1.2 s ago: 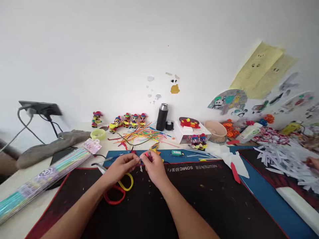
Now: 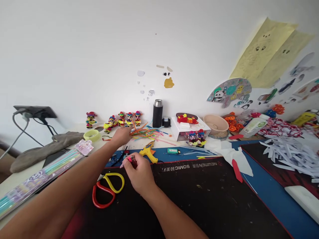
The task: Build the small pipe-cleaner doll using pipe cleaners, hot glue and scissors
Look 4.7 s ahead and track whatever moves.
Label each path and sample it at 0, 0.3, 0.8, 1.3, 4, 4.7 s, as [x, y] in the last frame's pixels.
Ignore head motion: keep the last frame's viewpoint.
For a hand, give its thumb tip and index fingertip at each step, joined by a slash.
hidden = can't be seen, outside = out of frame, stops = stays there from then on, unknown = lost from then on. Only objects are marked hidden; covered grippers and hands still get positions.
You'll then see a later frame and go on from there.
pink lighter: [131, 159] [130, 162] [130, 162] [138, 156] hidden [140, 154]
small pale pink pipe cleaner piece: [122, 165] [120, 167] [120, 168] [127, 161] stops
orange pipe cleaner: [139, 129] [138, 120] [135, 137] hidden hidden hidden
left hand: [134, 135]/[134, 130] [127, 122]/[130, 120] [129, 144]/[129, 138] [126, 155]/[125, 165] [129, 162]/[126, 169] [127, 160]/[125, 169]
right hand: [125, 161]/[123, 165] [122, 163]/[121, 167] [123, 162]/[123, 167] [130, 156]/[130, 161] unknown

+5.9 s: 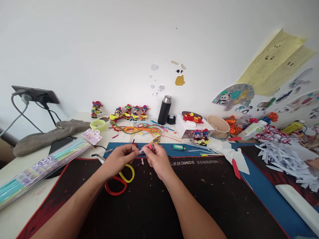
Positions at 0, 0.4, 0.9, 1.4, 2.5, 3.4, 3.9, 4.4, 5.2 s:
pink lighter: [151, 147] [151, 147] [151, 146] [151, 147] [149, 149] [147, 151] [147, 151] [147, 151] [158, 167]
small pale pink pipe cleaner piece: [141, 151] [141, 151] [142, 150] [141, 152] [139, 152] [137, 150] [138, 149] [138, 153] [144, 161]
left hand: [143, 150]/[137, 157] [143, 151]/[138, 157] [144, 150]/[138, 156] [144, 152]/[140, 157] [142, 148]/[135, 156] [140, 146]/[136, 149] [139, 145]/[136, 151] [142, 149]/[138, 152] [143, 160]/[142, 160]

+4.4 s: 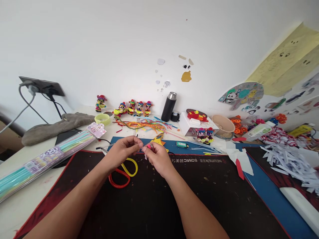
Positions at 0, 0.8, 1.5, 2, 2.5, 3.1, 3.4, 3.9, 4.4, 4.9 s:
pink lighter: [151, 147] [160, 164] [166, 165] [164, 165] [162, 163] [162, 164] [162, 163] [164, 166] [160, 167] [163, 167]
small pale pink pipe cleaner piece: [143, 149] [147, 157] [150, 161] [150, 163] [152, 164] stops
left hand: [147, 145]/[142, 147] [147, 156]/[145, 155] [149, 162]/[148, 161] [150, 165]/[150, 163] [149, 166]/[150, 164] [150, 166]/[150, 164] [149, 166]/[149, 164] [149, 166]/[150, 165] [149, 166]/[150, 164] [150, 161]/[148, 159]
right hand: [142, 147]/[146, 152] [152, 163]/[155, 168] [158, 164]/[164, 170] [157, 164]/[164, 170] [155, 164]/[162, 170] [154, 164]/[156, 171] [154, 165]/[157, 172] [159, 167]/[157, 168] [156, 168]/[154, 167] [158, 166]/[155, 167]

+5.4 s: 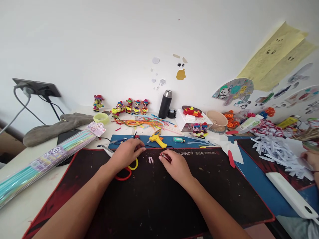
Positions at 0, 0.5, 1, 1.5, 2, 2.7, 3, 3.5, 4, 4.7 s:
clear packet of pastel pipe cleaners: [49, 157] [49, 157] [54, 158] [42, 144] [83, 164] [153, 170] [157, 176] [149, 161] [152, 162] [137, 151]
pink lighter: [166, 157] [168, 159] [169, 163] stops
left hand: [145, 148]/[143, 148] [141, 142]/[140, 143] [89, 145]/[85, 138] [68, 133]/[63, 138] [84, 122]/[82, 124] [146, 141]/[145, 144] [146, 143]/[145, 145] [141, 136]/[137, 139] [145, 144]/[151, 143] [138, 136]/[134, 137]
right hand: [161, 157]/[160, 156] [164, 157]/[163, 155] [169, 158]/[165, 162] [168, 161]/[164, 165] [169, 160]/[166, 166] [150, 176]/[144, 173] [155, 174]/[150, 179] [156, 174]/[148, 176] [160, 169]/[156, 181] [157, 175]/[156, 186]

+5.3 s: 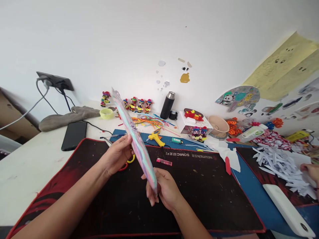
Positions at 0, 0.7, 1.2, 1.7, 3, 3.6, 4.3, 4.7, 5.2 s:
clear packet of pastel pipe cleaners: [137, 143] [127, 143] [130, 144] [126, 144] [118, 145] [125, 152] [111, 140] [116, 139] [121, 140]
left hand: [136, 136]/[137, 138] [119, 128]/[121, 141] [124, 132]/[122, 143] [113, 125]/[110, 134] [117, 130]/[106, 124] [134, 162]/[125, 161] [135, 146]/[131, 138] [139, 147]/[135, 143] [139, 144]/[137, 140]
right hand: [152, 167]/[146, 180] [150, 168]/[149, 179] [150, 171]/[148, 181] [149, 172]/[148, 182] [132, 182]/[137, 159] [159, 150]/[153, 163] [157, 159]/[148, 158] [157, 156]/[152, 161] [157, 160]/[158, 173]

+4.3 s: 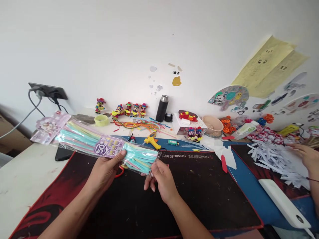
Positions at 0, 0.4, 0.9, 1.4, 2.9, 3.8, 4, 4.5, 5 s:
clear packet of pastel pipe cleaners: [105, 146] [110, 145] [115, 145] [119, 151] [118, 141] [101, 138] [104, 139] [106, 144] [109, 145]
left hand: [129, 151]/[125, 143] [132, 152]/[130, 147] [132, 148]/[131, 144] [136, 156]/[136, 152] [111, 138]/[118, 138] [113, 145]/[109, 146] [113, 148]/[112, 144] [113, 150]/[113, 146] [114, 150]/[115, 146]
right hand: [151, 162]/[143, 162] [152, 159]/[147, 165] [152, 163]/[154, 176] [153, 168]/[155, 181] [145, 158]/[144, 171] [148, 160]/[145, 163] [151, 158]/[148, 162] [147, 161]/[152, 172] [148, 159]/[151, 171]

